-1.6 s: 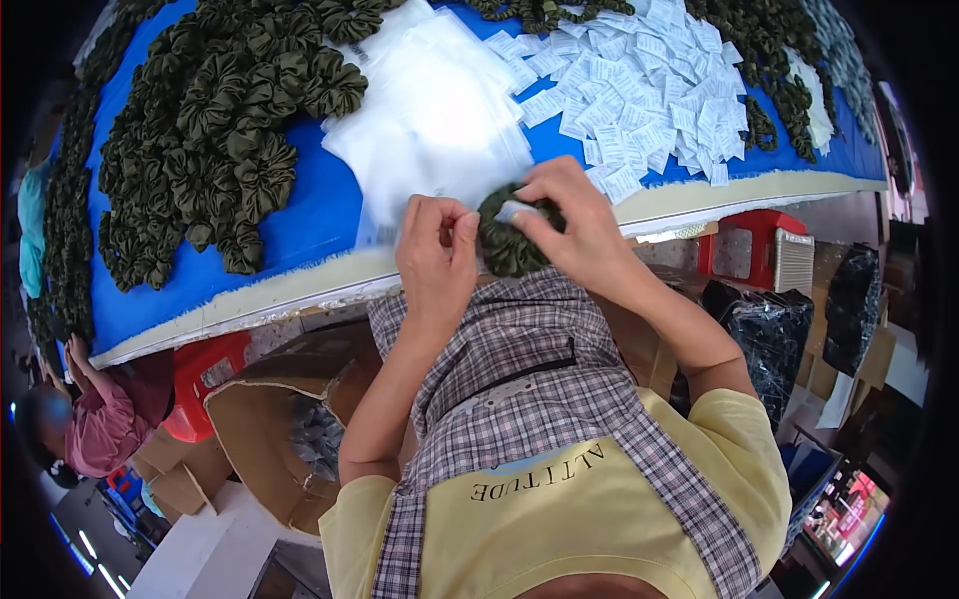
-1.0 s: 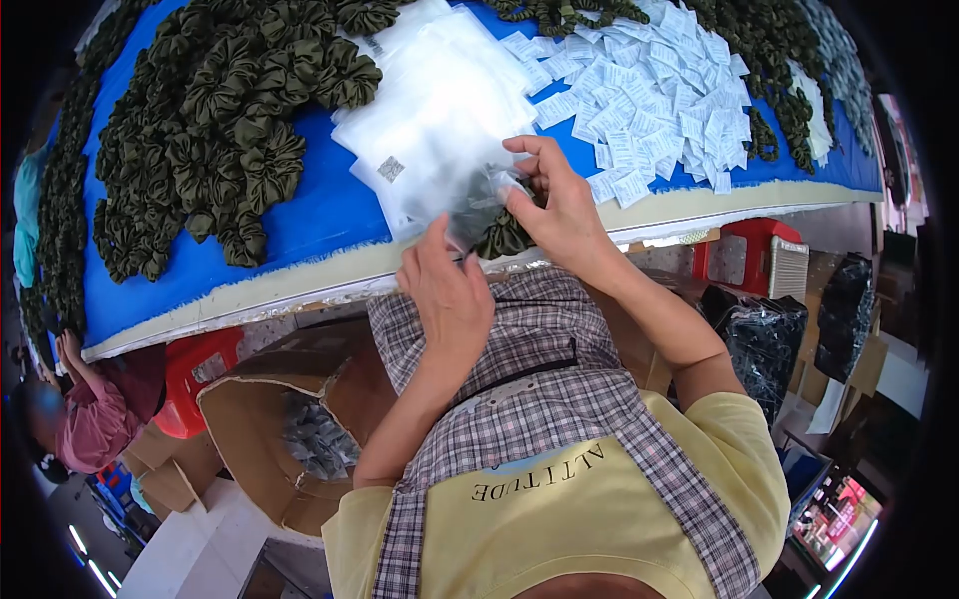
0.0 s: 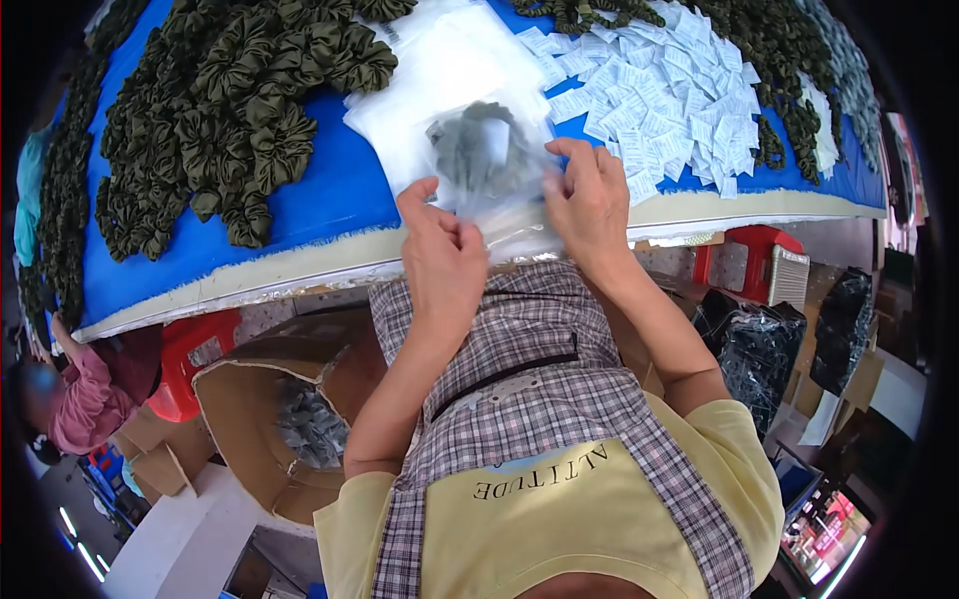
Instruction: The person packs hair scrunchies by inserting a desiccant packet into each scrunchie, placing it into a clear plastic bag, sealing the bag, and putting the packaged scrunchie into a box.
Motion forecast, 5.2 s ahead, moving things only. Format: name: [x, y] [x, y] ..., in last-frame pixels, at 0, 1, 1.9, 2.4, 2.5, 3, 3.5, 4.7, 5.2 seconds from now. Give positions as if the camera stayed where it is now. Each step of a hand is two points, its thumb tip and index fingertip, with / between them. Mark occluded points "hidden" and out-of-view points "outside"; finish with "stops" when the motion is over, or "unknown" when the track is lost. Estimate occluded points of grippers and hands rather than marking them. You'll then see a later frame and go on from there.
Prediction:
olive scrunchie with desiccant packet: [479, 150] [517, 176] [524, 182] [519, 181] [518, 185] [524, 189] [318, 272] hidden hidden
clear plastic bag: [485, 174] [532, 208] [532, 205] [518, 195] [518, 192] [521, 186] [325, 273] hidden hidden
large olive scrunchie: hidden hidden hidden hidden hidden hidden hidden [279, 75] [510, 213]
white desiccant packet: hidden hidden hidden hidden hidden hidden [584, 105] outside [528, 211]
left hand: [468, 235]/[434, 191] [481, 267]/[478, 257] [489, 253]/[493, 254] [475, 238]/[478, 240] [471, 236]/[474, 240] [492, 221]/[495, 180] [323, 306]/[314, 252] [288, 92]/[266, 73] [514, 215]/[486, 181]
right hand: [553, 177]/[548, 147] [749, 286]/[744, 282] [596, 233]/[596, 234] [591, 213]/[591, 220] [587, 209]/[588, 218] [562, 223]/[569, 180] [584, 139]/[579, 115] outside [540, 210]/[539, 192]

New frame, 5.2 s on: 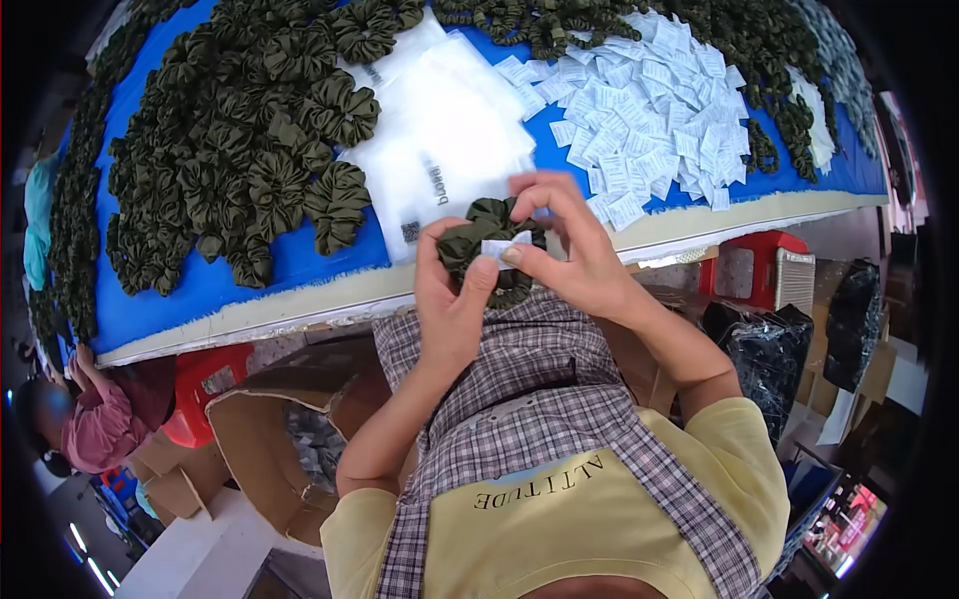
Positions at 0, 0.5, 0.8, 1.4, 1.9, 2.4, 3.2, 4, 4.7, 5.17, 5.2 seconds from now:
large olive scrunchie: [489, 252] [537, 157] [527, 174] [527, 198] [513, 201] [492, 184] [471, 190] [473, 198] [474, 202] [496, 227] [496, 229]
white desiccant packet: [505, 249] [537, 151] [529, 170] [521, 197] [510, 194] [483, 170] [473, 187] [475, 192] [474, 197] [497, 221] [496, 221]
clear plastic bag: [453, 187] [459, 196] [453, 204] [443, 195] [446, 158] [459, 173] [478, 213] [479, 224] [476, 220] [502, 246] [501, 247]
left hand: [492, 254]/[465, 221] [487, 198]/[483, 183] [479, 204]/[477, 193] [481, 199]/[470, 197] [466, 243]/[450, 219] [486, 249]/[458, 198] [462, 271]/[434, 245] [449, 280]/[448, 276] [440, 271]/[443, 271] [446, 300]/[443, 290] [445, 302]/[442, 291]
right hand: [517, 247]/[515, 230] [550, 154]/[551, 123] [536, 170]/[536, 145] [532, 184]/[526, 140] [517, 199]/[519, 141] [514, 199]/[529, 147] [536, 221]/[544, 187] [562, 307]/[566, 305] [471, 301]/[476, 310] [799, 337]/[801, 335] [787, 326]/[789, 321]

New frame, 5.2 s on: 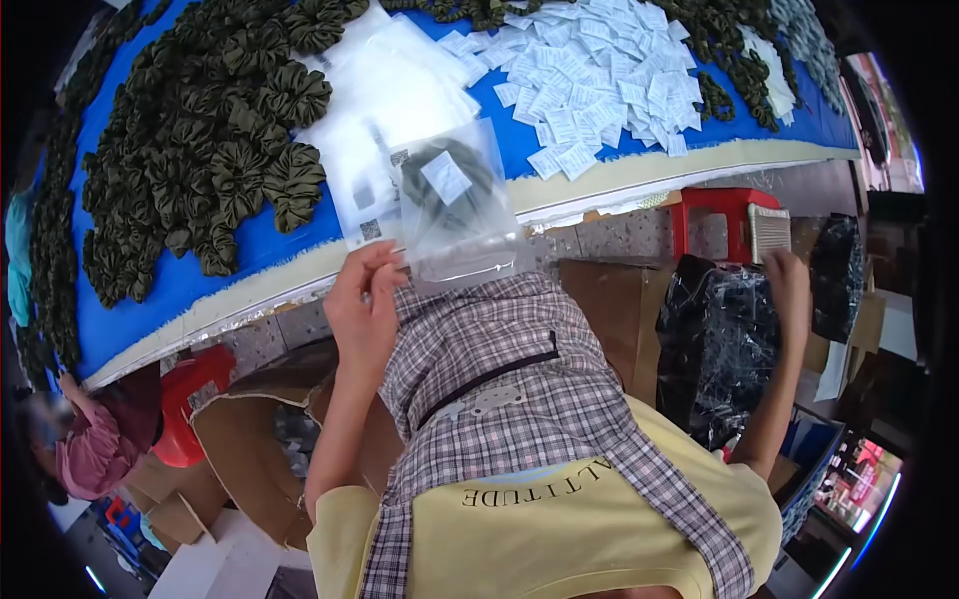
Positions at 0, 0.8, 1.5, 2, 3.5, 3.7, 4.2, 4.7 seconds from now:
clear plastic bag: [454, 204] [447, 197] [445, 188] [437, 176] hidden hidden hidden hidden
large olive scrunchie: hidden hidden hidden hidden [293, 179] [401, 164] [488, 161] [470, 142]
white desiccant packet: hidden hidden hidden hidden [475, 9] [440, 151] [515, 149] [494, 132]
clear plastic bag: hidden hidden hidden hidden [378, 130] [378, 130] [378, 130] [389, 150]
left hand: [401, 261]/[398, 251] [420, 245]/[417, 248] [400, 220]/[395, 227] [450, 204]/[442, 157] [280, 190]/[261, 162] [380, 175]/[365, 148] [456, 192]/[436, 166] [428, 179]/[421, 170]
right hand: [765, 264]/[766, 260] [520, 210]/[523, 211] [508, 186]/[508, 185] [479, 239]/[456, 191] [482, 14]/[486, 12] [450, 150]/[461, 141] [495, 165]/[496, 152] [485, 135]/[478, 109]

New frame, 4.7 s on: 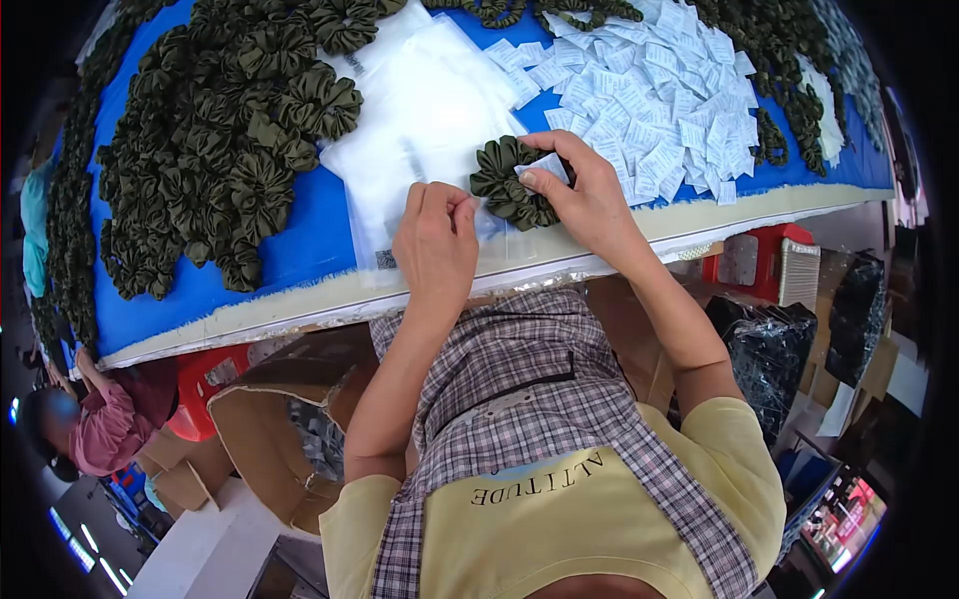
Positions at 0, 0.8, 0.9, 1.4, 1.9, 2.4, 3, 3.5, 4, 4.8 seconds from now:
large olive scrunchie: [515, 181] [477, 198] [479, 189] [464, 160] [459, 150] [465, 163] [498, 181] [499, 183] [496, 192] [502, 186]
white desiccant packet: [542, 172] [506, 192] [506, 185] [472, 159] [478, 156] [482, 169] [512, 193] [513, 194] [512, 209] [518, 197]
clear plastic bag: [427, 207] [423, 199] [418, 188] [424, 183] [448, 196] [478, 215] [509, 236] [522, 221] [506, 192] [499, 180]
left hand: [466, 212]/[459, 203] [441, 243]/[414, 206] [456, 248]/[431, 200] [464, 239]/[428, 183] [458, 247]/[423, 209] [462, 267]/[455, 255] [463, 286]/[460, 276] [468, 274]/[480, 266] [464, 257]/[464, 256] [451, 227]/[456, 243]
right hand: [533, 175]/[527, 143] [487, 198]/[492, 140] [491, 188]/[505, 133] [494, 201]/[520, 146] [532, 183]/[535, 139] [481, 279]/[475, 272] [771, 306]/[767, 304] [581, 237]/[573, 239] [569, 225]/[569, 228] [570, 193]/[564, 208]

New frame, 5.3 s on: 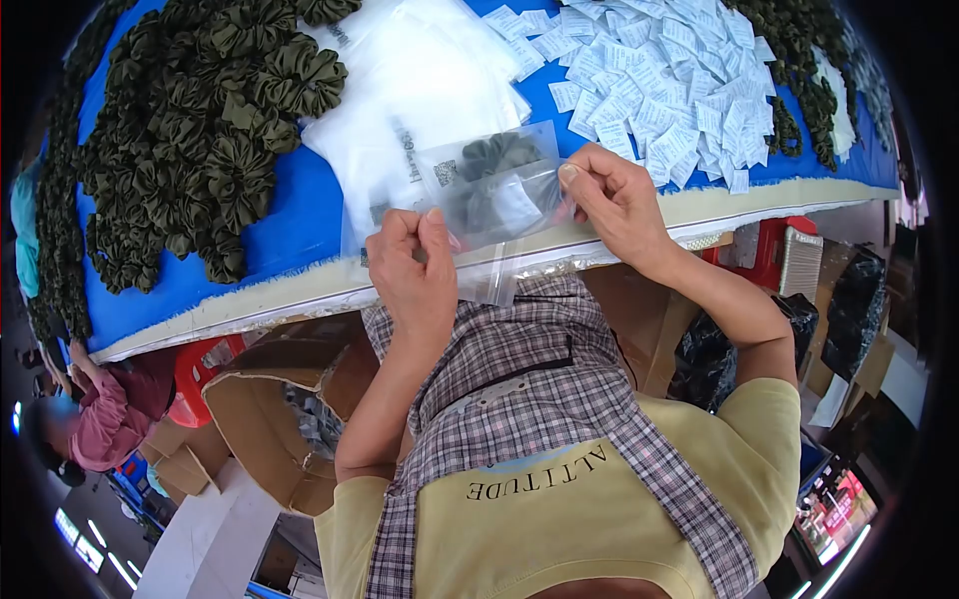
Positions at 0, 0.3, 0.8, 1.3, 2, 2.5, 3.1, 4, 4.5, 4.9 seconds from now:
large olive scrunchie: [498, 180] [501, 184] [492, 181] [224, 314] hidden hidden hidden hidden hidden hidden
clear plastic bag: [491, 186] [490, 187] [486, 184] [230, 305] hidden hidden hidden hidden hidden hidden
large olive scrunchie: hidden hidden hidden hidden [263, 85] [339, 171] [516, 217] [630, 172] [593, 255] [475, 209]
thin olive scrunchie: hidden hidden hidden hidden outside [418, 156] [544, 220] [648, 182] [635, 268] [594, 195]
white desiccant packet: hidden hidden hidden [608, 158] outside [406, 155] [526, 206] hidden hidden hidden
left hand: [440, 223]/[437, 233] [439, 223]/[437, 219] [488, 214]/[459, 158] [256, 339]/[203, 313] [270, 96]/[241, 79] [307, 173]/[296, 126] [394, 248]/[393, 232] [418, 251]/[412, 254] [249, 271]/[244, 270] [76, 384]/[58, 379]
right hand: [563, 180]/[566, 197] [557, 189]/[563, 192] [528, 231]/[533, 168] [622, 149]/[634, 135] outside [430, 131]/[416, 88] [534, 204]/[531, 181] [655, 150]/[644, 124] [614, 218]/[565, 184] [472, 168]/[437, 167]

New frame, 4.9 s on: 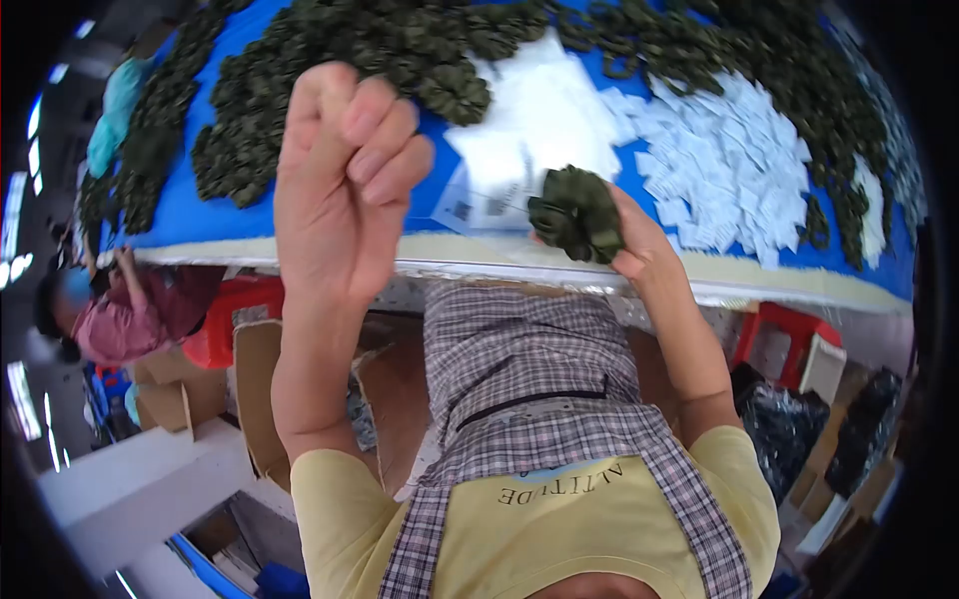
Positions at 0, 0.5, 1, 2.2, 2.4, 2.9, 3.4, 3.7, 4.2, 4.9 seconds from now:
large olive scrunchie: [575, 213] [220, 210] hidden hidden hidden hidden hidden hidden hidden hidden
thin olive scrunchie: [657, 224] [631, 175] [681, 199] [636, 197] [594, 172] [601, 266] [622, 208] [596, 206] [582, 227] [581, 215]
white desiccant packet: hidden [621, 171] [677, 196] [636, 186] [594, 164] [592, 265] [622, 200] [590, 200] [576, 225] [576, 212]
large olive scrunchie: hidden hidden [457, 95] [443, 69] [517, 111] [577, 252] [610, 202] [585, 203] [572, 222] [573, 214]
clear plastic bag: hidden hidden hidden [526, 178] [526, 178] [526, 178] [526, 178] [526, 178] [512, 179] [528, 146]
left hand: [343, 104]/[326, 92] [80, 153]/[78, 150] [147, 217]/[147, 213] [453, 68]/[443, 54] [499, 87]/[495, 69] [580, 257]/[563, 217] [551, 221]/[544, 193] [542, 227]/[544, 209] [524, 207]/[522, 201] [526, 214]/[526, 193]
right hand: [582, 182]/[557, 178] [627, 161]/[608, 154] [677, 183]/[661, 172] [640, 186]/[641, 172] [604, 162]/[604, 143] [595, 245]/[595, 237] [620, 195]/[617, 175] [597, 184]/[605, 170] [580, 214]/[587, 189] [575, 204]/[579, 166]

